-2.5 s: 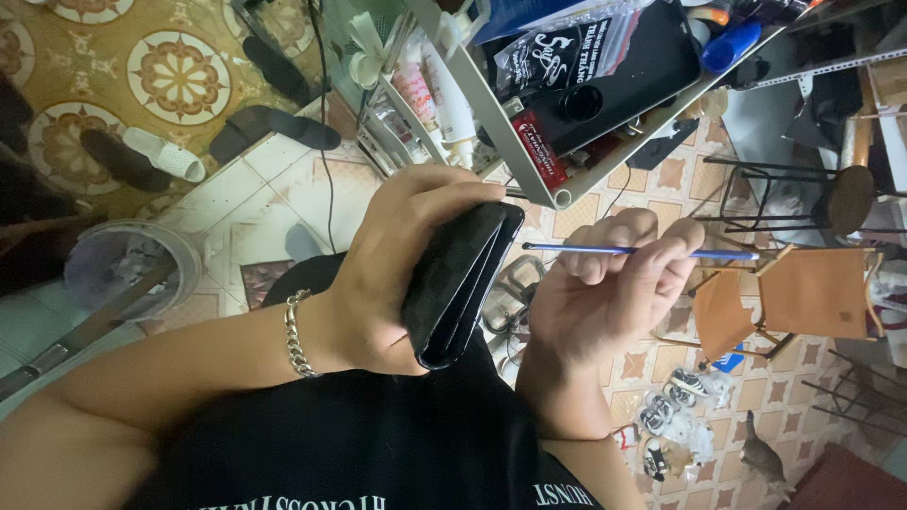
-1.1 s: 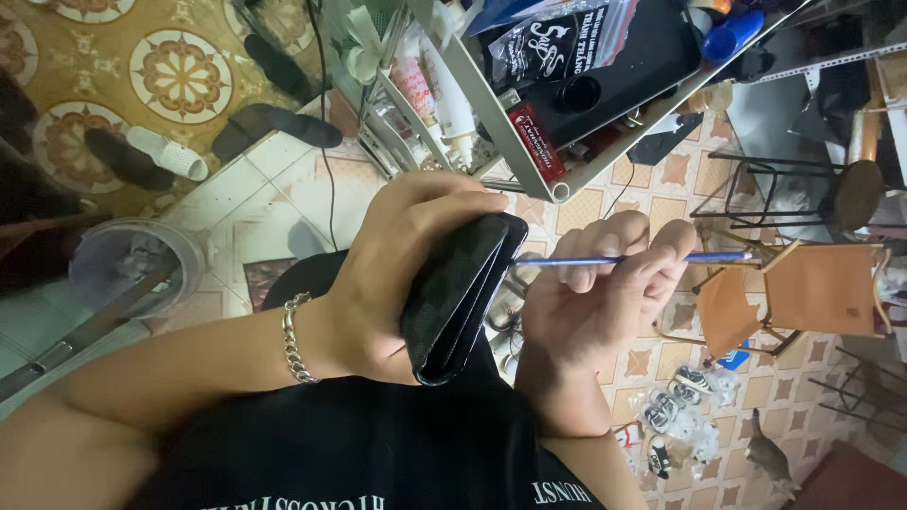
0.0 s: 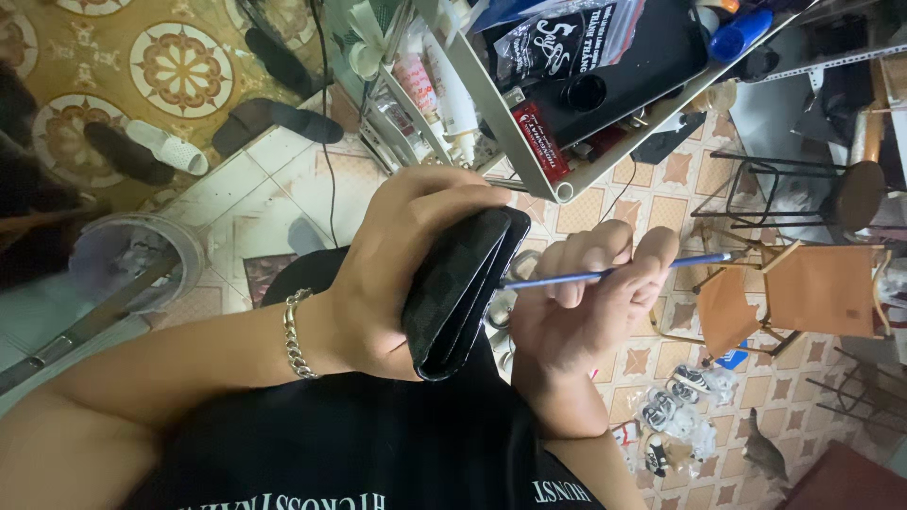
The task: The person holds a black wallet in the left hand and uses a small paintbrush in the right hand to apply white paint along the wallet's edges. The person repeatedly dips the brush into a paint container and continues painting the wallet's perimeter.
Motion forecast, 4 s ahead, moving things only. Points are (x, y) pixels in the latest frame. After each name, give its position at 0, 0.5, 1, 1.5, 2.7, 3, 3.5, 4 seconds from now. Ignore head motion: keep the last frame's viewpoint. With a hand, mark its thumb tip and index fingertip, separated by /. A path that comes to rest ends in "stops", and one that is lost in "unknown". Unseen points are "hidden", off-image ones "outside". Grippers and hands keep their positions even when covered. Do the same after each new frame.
black leather wallet: (461, 290) (457, 283) (418, 203) (416, 216) (407, 227) (409, 225) (344, 196) (352, 197)
thin blue paintbrush: (619, 272) (617, 275) (602, 259) (579, 275) (555, 333) (558, 333) (745, 253) (775, 190)
left hand: (477, 328)/(493, 196) (473, 324)/(489, 191) (425, 216)/(427, 135) (433, 227)/(424, 154) (428, 223)/(409, 150) (432, 229)/(412, 146) (390, 219)/(337, 125) (417, 216)/(343, 129)
right hand: (644, 261)/(636, 266) (630, 266)/(628, 277) (618, 251)/(624, 253) (586, 269)/(601, 270) (554, 328)/(570, 337) (555, 325)/(574, 340) (715, 208)/(759, 225) (673, 123)/(691, 133)

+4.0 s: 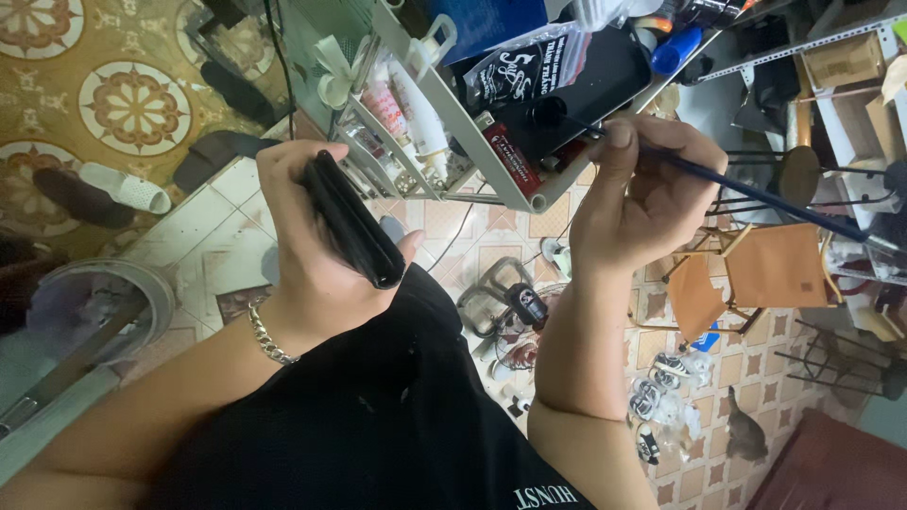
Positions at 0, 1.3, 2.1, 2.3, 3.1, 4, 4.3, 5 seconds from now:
black leather wallet: (351, 220) (409, 223) (409, 243) (410, 246) (421, 258) (446, 282) (441, 271) (434, 276)
thin blue paintbrush: (723, 181) (588, 297) (583, 302) (586, 294) (586, 294) (586, 301) (586, 326) (596, 345)
left hand: (413, 232)/(338, 157) (461, 230)/(382, 166) (470, 259)/(384, 178) (476, 260)/(388, 181) (471, 261)/(398, 187) (468, 284)/(450, 222) (461, 266)/(436, 214) (439, 253)/(417, 212)
right hand: (632, 130)/(648, 138) (601, 288)/(600, 295) (600, 291)/(598, 299) (598, 289)/(598, 284) (602, 287)/(599, 287) (590, 294)/(600, 267) (594, 317)/(595, 317) (600, 341)/(632, 304)

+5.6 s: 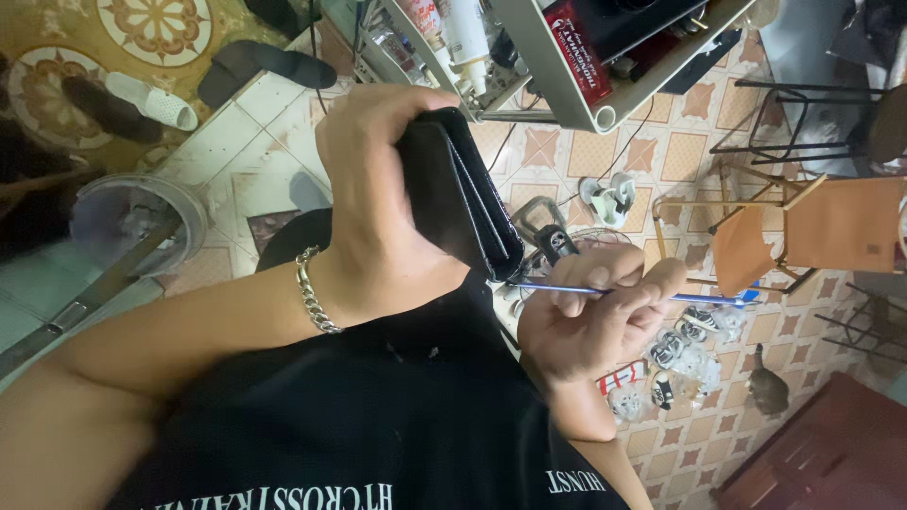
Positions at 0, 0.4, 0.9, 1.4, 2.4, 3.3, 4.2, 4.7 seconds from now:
black leather wallet: (458, 193) (451, 182) (400, 127) (408, 118) (449, 145) (478, 169) (480, 180) (483, 181)
thin blue paintbrush: (632, 293) (625, 278) (708, 238) (898, 87) (856, 133) (686, 261) (687, 255) (687, 248)
left hand: (495, 173)/(440, 105) (504, 176)/(431, 94) (494, 193)/(383, 39) (403, 127)/(388, 129) (448, 145)/(412, 150) (474, 182)/(429, 188) (466, 190)/(432, 187) (471, 183)/(426, 191)
right hand: (643, 289)/(645, 274) (638, 275)/(644, 261) (727, 235)/(715, 233) (839, 7)/(853, 59) (825, 63)/(835, 113) (681, 246)/(688, 266) (686, 235)/(693, 252) (691, 235)/(734, 227)

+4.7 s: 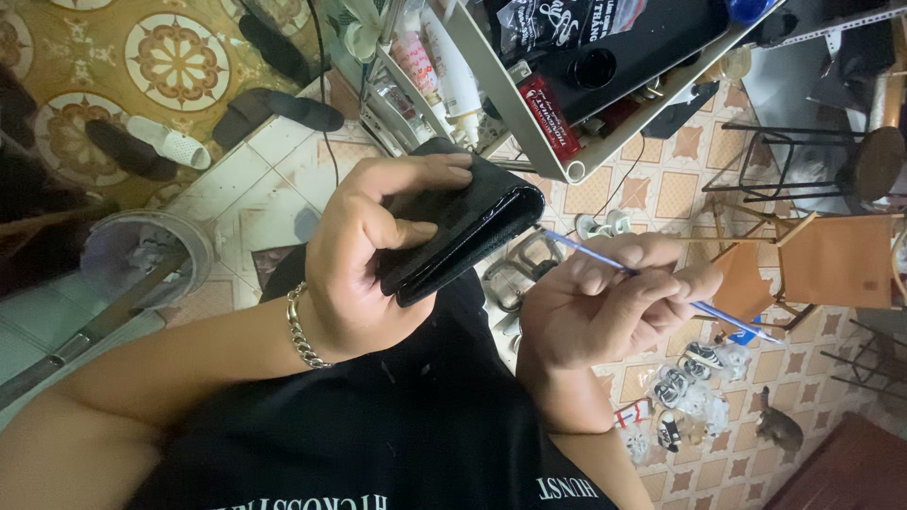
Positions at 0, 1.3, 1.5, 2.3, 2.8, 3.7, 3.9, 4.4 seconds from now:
black leather wallet: (461, 227) (464, 224) (464, 225) (464, 221) (459, 214) (446, 201) (449, 203) (456, 204)
thin blue paintbrush: (659, 285) (658, 272) (656, 271) (647, 254) (712, 234) (779, 169) (781, 170) (765, 184)
left hand: (450, 229)/(411, 236) (456, 228)/(415, 234) (452, 232)/(420, 233) (448, 229)/(415, 230) (453, 217)/(415, 219) (439, 203)/(401, 214) (440, 204)/(404, 214) (452, 207)/(410, 216)
right hand: (661, 273)/(701, 266) (666, 273)/(701, 248) (672, 270)/(696, 250) (665, 248)/(663, 251) (711, 221)/(720, 223) (706, 104)/(729, 120) (729, 113)/(743, 134) (746, 146)/(760, 160)

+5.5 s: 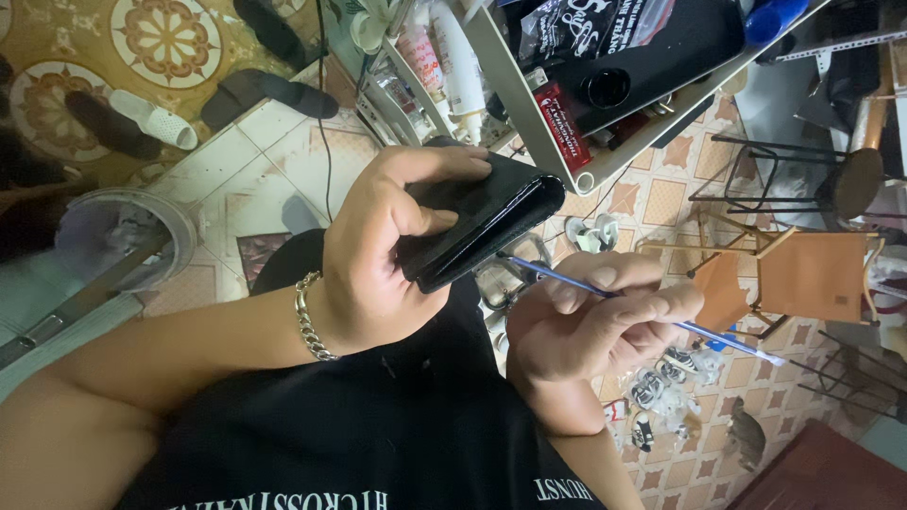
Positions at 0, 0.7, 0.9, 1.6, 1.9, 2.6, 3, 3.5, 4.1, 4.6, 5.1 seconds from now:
black leather wallet: (482, 217) (488, 223) (488, 223) (486, 223) (487, 227) (491, 232) (492, 236) (490, 236) (476, 218) stops
thin blue paintbrush: (641, 309) (658, 303) (656, 307) (672, 293) (669, 281) (667, 259) (666, 261) (658, 279) (633, 311) (624, 311) (601, 319)
left hand: (468, 226)/(436, 224) (475, 227)/(440, 228) (479, 227)/(441, 229) (473, 225)/(435, 228) (474, 230)/(441, 231) (474, 242)/(443, 239) (478, 244)/(444, 243) (473, 244)/(444, 243) (475, 249)/(438, 245) (474, 254)/(431, 244) (481, 251)/(435, 236)
right hand: (649, 299)/(645, 306) (667, 293)/(656, 307) (658, 288)/(648, 309) (688, 296)/(683, 300) (682, 285)/(701, 276) (688, 257)/(674, 265) (682, 258)/(691, 246) (684, 277)/(689, 258) (627, 297)/(621, 315) (626, 301)/(622, 307) (603, 312)/(598, 321)

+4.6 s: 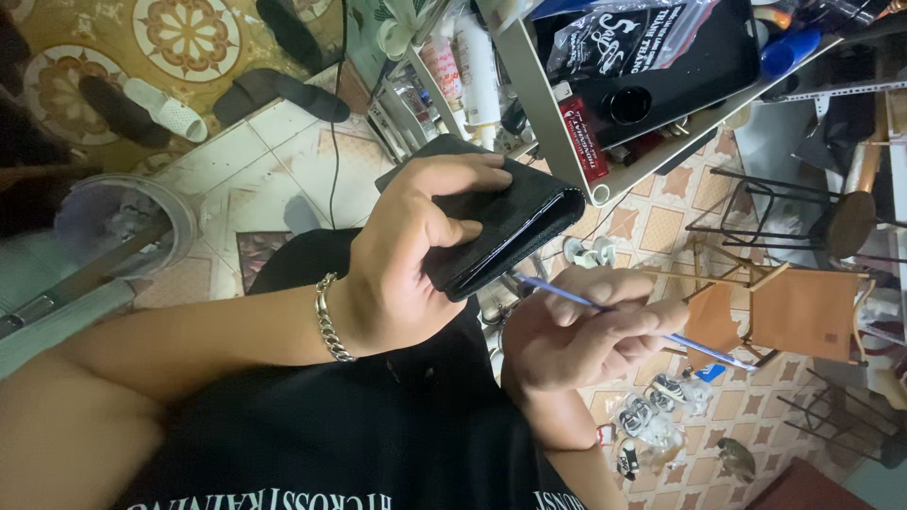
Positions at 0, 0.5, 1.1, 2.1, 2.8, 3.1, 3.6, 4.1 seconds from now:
black leather wallet: (499, 218) (501, 216) (502, 212) (498, 216) (501, 227) (490, 226) (483, 238) (465, 238)
thin blue paintbrush: (635, 323) (613, 329) (605, 350) (602, 361) (628, 337) (663, 313) (676, 322) (695, 323)
left hand: (500, 252)/(459, 241) (507, 250)/(463, 233) (504, 280)/(467, 226) (506, 269)/(460, 231) (505, 262)/(459, 238) (479, 233)/(445, 235) (474, 261)/(442, 258) (459, 246)/(421, 249)
right hand: (637, 313)/(632, 319) (616, 321)/(609, 331) (598, 345)/(609, 355) (585, 353)/(601, 368) (625, 328)/(634, 344) (674, 312)/(670, 321) (676, 311)/(682, 323) (709, 317)/(705, 327)

